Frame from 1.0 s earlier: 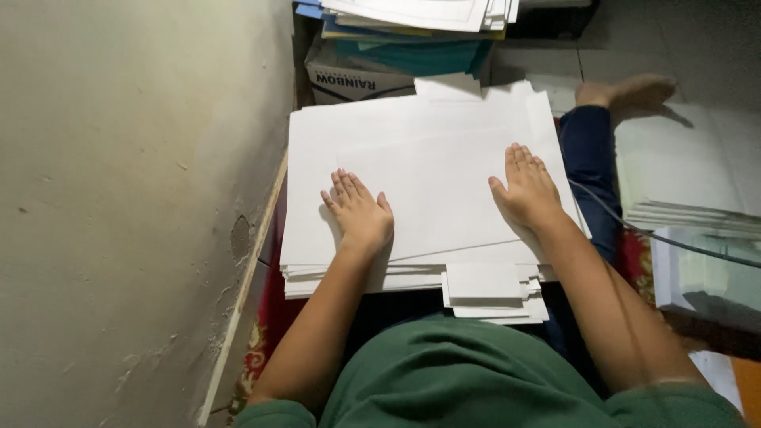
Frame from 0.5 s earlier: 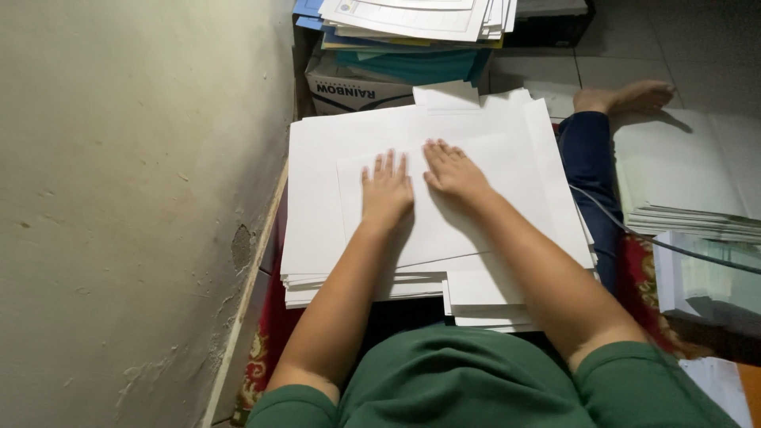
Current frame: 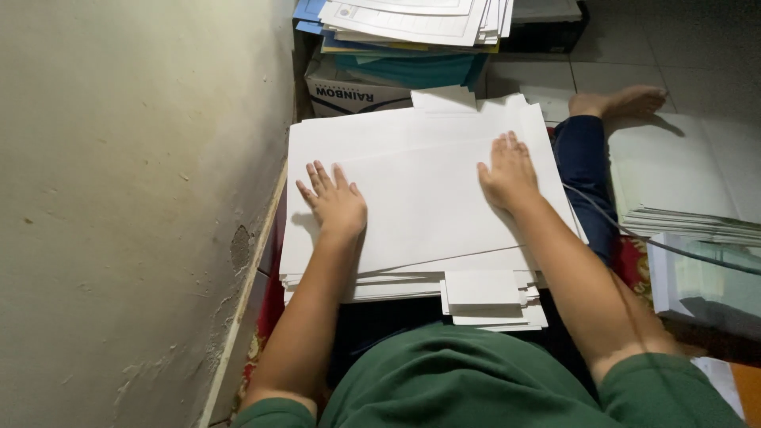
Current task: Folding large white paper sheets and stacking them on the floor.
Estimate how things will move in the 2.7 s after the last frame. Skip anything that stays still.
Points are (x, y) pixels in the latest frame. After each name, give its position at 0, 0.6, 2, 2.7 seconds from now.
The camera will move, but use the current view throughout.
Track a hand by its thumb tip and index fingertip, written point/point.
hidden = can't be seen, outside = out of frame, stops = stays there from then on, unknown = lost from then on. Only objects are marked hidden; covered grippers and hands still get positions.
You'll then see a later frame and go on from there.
left hand: (354, 185)/(335, 169) (359, 203)/(339, 183) (367, 195)/(353, 176) (377, 239)/(370, 214)
right hand: (476, 163)/(495, 142) (481, 182)/(504, 161) (490, 179)/(515, 158) (521, 201)/(517, 203)

